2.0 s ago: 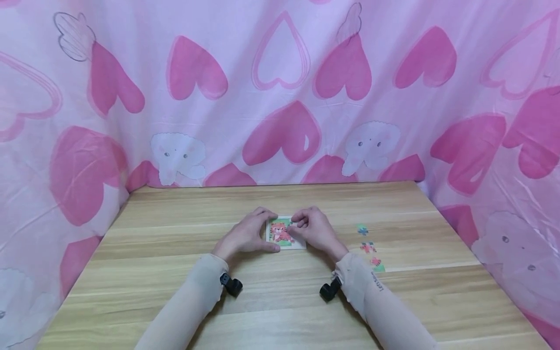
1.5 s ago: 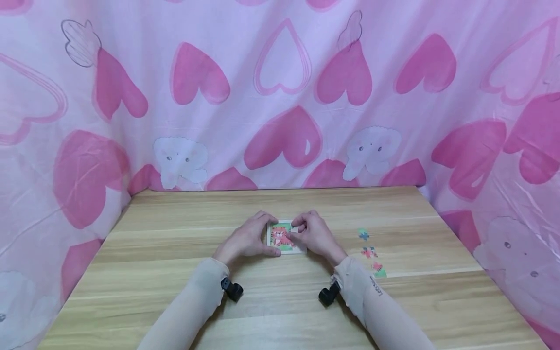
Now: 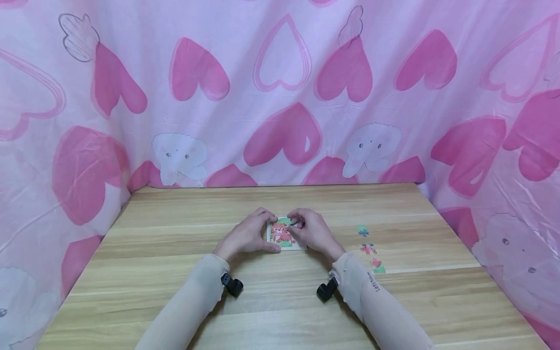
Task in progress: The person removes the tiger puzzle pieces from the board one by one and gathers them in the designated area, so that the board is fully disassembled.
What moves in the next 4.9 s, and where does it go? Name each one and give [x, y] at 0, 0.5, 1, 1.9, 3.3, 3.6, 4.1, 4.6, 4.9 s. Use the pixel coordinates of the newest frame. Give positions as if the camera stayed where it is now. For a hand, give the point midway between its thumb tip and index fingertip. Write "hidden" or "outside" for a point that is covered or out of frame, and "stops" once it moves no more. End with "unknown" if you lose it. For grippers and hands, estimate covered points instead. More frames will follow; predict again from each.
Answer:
green edge puzzle piece: [285, 221] [286, 219] [306, 206] [343, 206] [335, 228] stops
right hand: [288, 225] [290, 223] [308, 209] [346, 209] [340, 231] [341, 231] [341, 231] [341, 223] [338, 209]

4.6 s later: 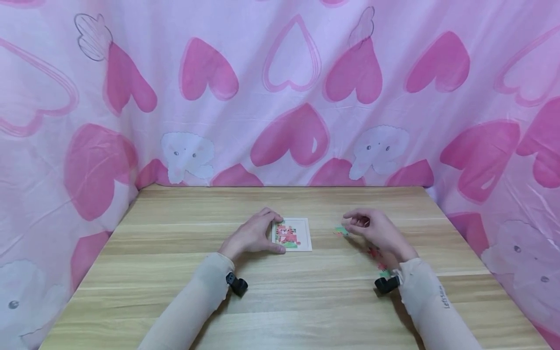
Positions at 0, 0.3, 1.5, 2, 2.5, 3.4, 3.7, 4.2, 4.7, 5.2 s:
right hand: [347, 225] [345, 211] [301, 221] [296, 229] stops

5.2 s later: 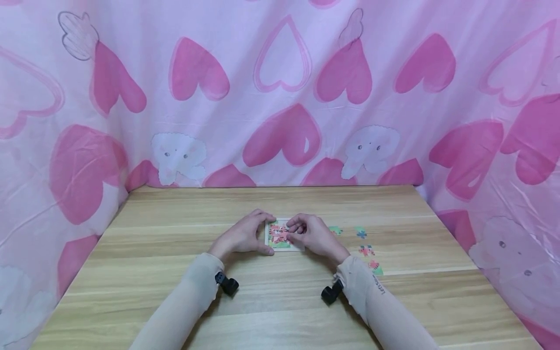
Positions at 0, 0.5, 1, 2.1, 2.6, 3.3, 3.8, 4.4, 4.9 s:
tiger face center puzzle piece: [283, 232] [283, 233] [293, 221] [337, 213] [338, 240] [338, 248] stops
right hand: [288, 233] [287, 233] [295, 223] [340, 217] [345, 243] [343, 252] [343, 252] [344, 250] [334, 225]

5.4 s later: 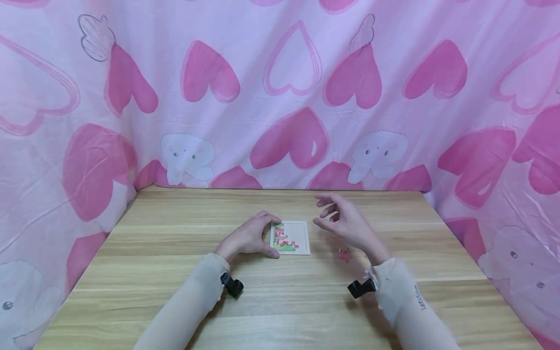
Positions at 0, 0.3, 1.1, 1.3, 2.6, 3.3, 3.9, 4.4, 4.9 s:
orange and green edge puzzle piece: [290, 248] [290, 248] [290, 248] [288, 246] [287, 246] [289, 246] [308, 226] [340, 224] [351, 245]
right hand: [316, 211] [302, 225] [294, 247] [293, 249] [294, 249] [293, 249] [313, 227] [344, 226] [360, 247]

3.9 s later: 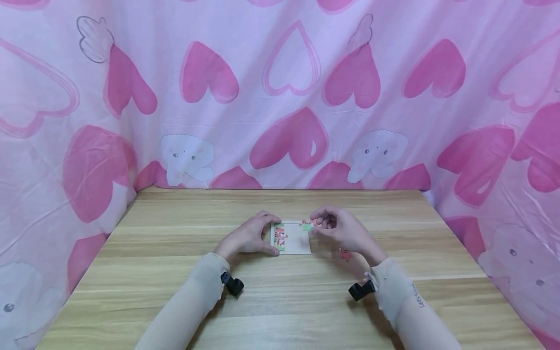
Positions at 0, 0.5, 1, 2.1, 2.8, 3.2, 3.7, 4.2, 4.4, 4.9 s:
orange and green edge puzzle piece: [308, 226] [340, 224] [351, 244] [349, 274] stops
right hand: [313, 227] [344, 226] [359, 247] [354, 276] [355, 278] [355, 277] [357, 273] [349, 238] [335, 224] [307, 205]

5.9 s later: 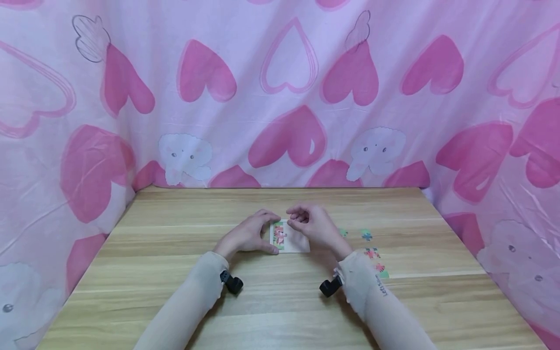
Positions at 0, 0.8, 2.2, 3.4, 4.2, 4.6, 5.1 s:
green corner puzzle piece: [279, 226] [279, 226] [279, 225] [279, 224] [280, 226] [286, 219] [313, 205]
right hand: [289, 219] [284, 231] [282, 232] [282, 227] [282, 230] [289, 220] [316, 209]

